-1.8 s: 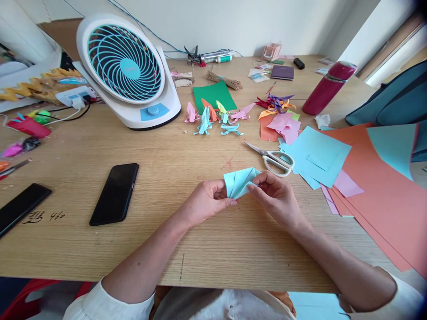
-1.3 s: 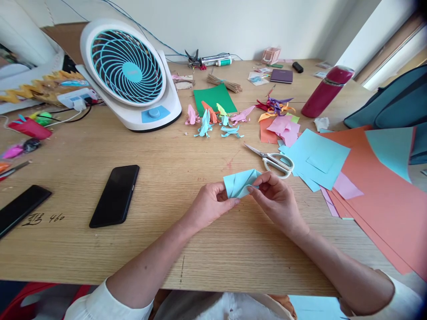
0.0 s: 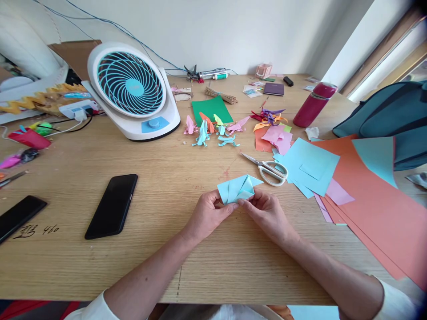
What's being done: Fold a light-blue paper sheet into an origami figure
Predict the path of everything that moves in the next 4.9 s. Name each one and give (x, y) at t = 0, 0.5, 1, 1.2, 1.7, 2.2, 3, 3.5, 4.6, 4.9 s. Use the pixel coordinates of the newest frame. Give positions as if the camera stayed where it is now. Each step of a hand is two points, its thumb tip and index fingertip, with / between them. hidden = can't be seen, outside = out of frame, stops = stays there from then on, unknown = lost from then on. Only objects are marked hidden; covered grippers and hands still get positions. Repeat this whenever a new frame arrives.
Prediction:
light-blue folded origami paper: (237, 188) (236, 189) (236, 190) (237, 190) (232, 191) (232, 192) (236, 189) (238, 187) (243, 184) (247, 181)
left hand: (242, 204)/(242, 197) (235, 201)/(232, 202) (237, 203)/(237, 197) (240, 205)/(239, 199) (241, 203)/(241, 200) (239, 203)/(240, 201) (235, 202)/(234, 205) (234, 202)/(236, 204) (238, 200)/(231, 208) (232, 193)/(232, 203)
right hand: (239, 200)/(243, 205) (245, 198)/(248, 202) (248, 197)/(250, 205) (249, 194)/(254, 205) (243, 196)/(248, 205) (239, 200)/(243, 206) (238, 199)/(242, 202) (236, 201)/(240, 204) (237, 200)/(240, 202) (242, 194)/(245, 201)

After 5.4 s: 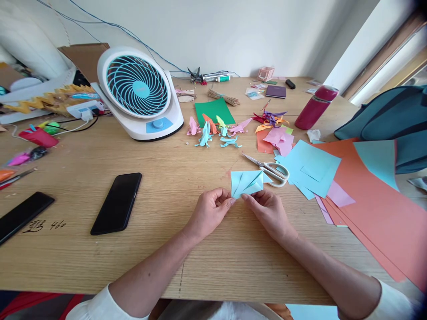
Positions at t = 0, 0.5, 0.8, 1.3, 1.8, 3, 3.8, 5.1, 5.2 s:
light-blue folded origami paper: (248, 182) (244, 187) (241, 184) (238, 187) (235, 188) (235, 202) (237, 204) (230, 202) (230, 202)
left hand: (238, 200)/(233, 205) (238, 202)/(232, 209) (236, 200)/(234, 203) (238, 200)/(238, 196) (238, 199)/(238, 194) (241, 209)/(233, 212) (241, 212)/(231, 216) (235, 197)/(228, 204) (234, 196)/(227, 203)
right hand: (241, 196)/(245, 201) (237, 203)/(241, 206) (242, 197)/(249, 201) (245, 194)/(248, 206) (245, 193)/(246, 207) (243, 194)/(246, 198) (246, 194)/(248, 199) (236, 204)/(244, 217) (237, 203)/(243, 216)

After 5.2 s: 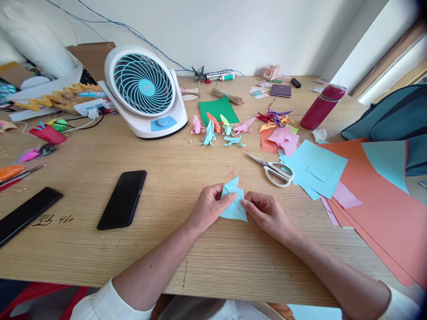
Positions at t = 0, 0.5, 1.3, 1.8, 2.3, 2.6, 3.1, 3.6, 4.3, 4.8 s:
light-blue folded origami paper: (234, 201) (235, 206) (230, 199) (230, 190) (235, 188) (237, 186) (240, 185) (240, 183) (239, 180) (241, 183)
left hand: (238, 194)/(231, 202) (242, 201)/(233, 207) (236, 192)/(224, 200) (233, 187)/(227, 193) (235, 190)/(223, 188) (237, 192)/(222, 186) (234, 191)/(235, 190) (234, 196)/(234, 197) (236, 193)/(229, 195) (239, 195)/(233, 189)
right hand: (241, 201)/(247, 215) (241, 201)/(247, 212) (238, 204)/(246, 212) (246, 197)/(245, 193) (250, 202)/(243, 197) (253, 199)/(248, 199) (255, 196)/(251, 198) (256, 198)/(255, 199) (252, 196)/(258, 198) (251, 190)/(255, 176)

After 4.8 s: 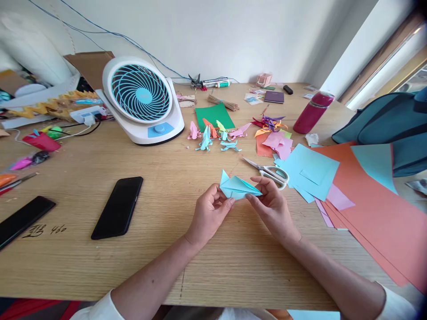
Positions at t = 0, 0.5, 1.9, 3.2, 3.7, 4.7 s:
light-blue folded origami paper: (238, 188) (231, 189) (226, 191) (229, 192) (233, 191) (233, 187)
left hand: (236, 199)/(230, 194) (238, 199)/(234, 202) (237, 200)/(233, 201) (239, 202)/(236, 204) (238, 203)/(234, 205) (234, 199)/(229, 205)
right hand: (247, 194)/(251, 181) (242, 200)/(244, 196) (244, 198)/(248, 205) (241, 200)/(246, 207) (240, 201)/(244, 204) (246, 195)/(242, 204)

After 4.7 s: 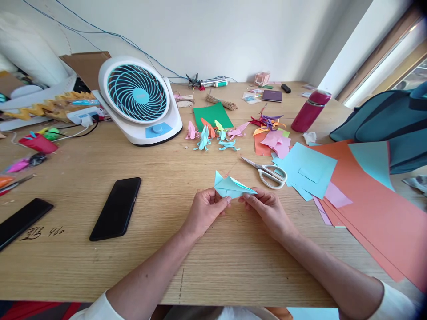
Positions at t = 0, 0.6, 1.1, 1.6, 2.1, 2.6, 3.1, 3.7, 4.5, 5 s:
light-blue folded origami paper: (231, 187) (229, 186) (226, 187) (229, 193) (234, 198) (233, 200) (228, 194) (227, 192) (228, 185) (225, 184)
left hand: (232, 198)/(228, 204) (229, 194)/(226, 199) (224, 193)/(222, 199) (224, 195)/(223, 203) (231, 198)/(224, 209) (236, 202)/(228, 208) (231, 196)/(225, 203) (232, 196)/(228, 200) (237, 204)/(225, 211) (237, 205)/(226, 210)
right hand: (243, 195)/(241, 203) (246, 193)/(239, 200) (242, 196)/(237, 199) (241, 201)/(237, 200) (234, 205)/(241, 212) (233, 208)/(239, 213) (232, 216)/(238, 221) (230, 216)/(236, 221) (231, 210)/(234, 216) (232, 209)/(233, 213)

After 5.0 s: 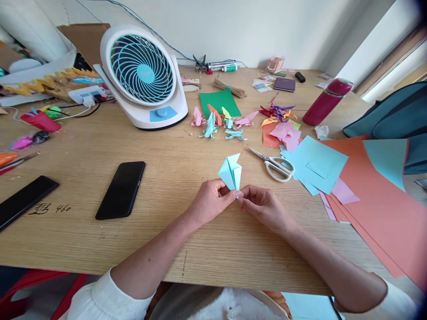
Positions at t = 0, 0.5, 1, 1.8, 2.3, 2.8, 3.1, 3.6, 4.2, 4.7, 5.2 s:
light-blue folded origami paper: (232, 172) (236, 176) (247, 182) (252, 181) (254, 181) (254, 180) (253, 181) (251, 184) (243, 177) (239, 178) (240, 181)
left hand: (243, 194)/(231, 198) (243, 198)/(238, 203) (246, 205)/(234, 211) (245, 205)/(234, 209) (245, 203)/(236, 209) (247, 201)/(236, 207) (246, 200)/(235, 206) (244, 198)/(233, 206) (238, 188)/(229, 198) (232, 183)/(222, 194) (228, 178)/(224, 192)
right hand: (237, 198)/(237, 202) (242, 194)/(240, 195) (246, 190)/(246, 195) (247, 187)/(251, 195) (250, 186)/(251, 194) (251, 189)/(251, 194) (251, 191)/(249, 195) (247, 193)/(246, 196) (237, 202)/(243, 208) (235, 204)/(243, 209) (234, 206)/(243, 211)

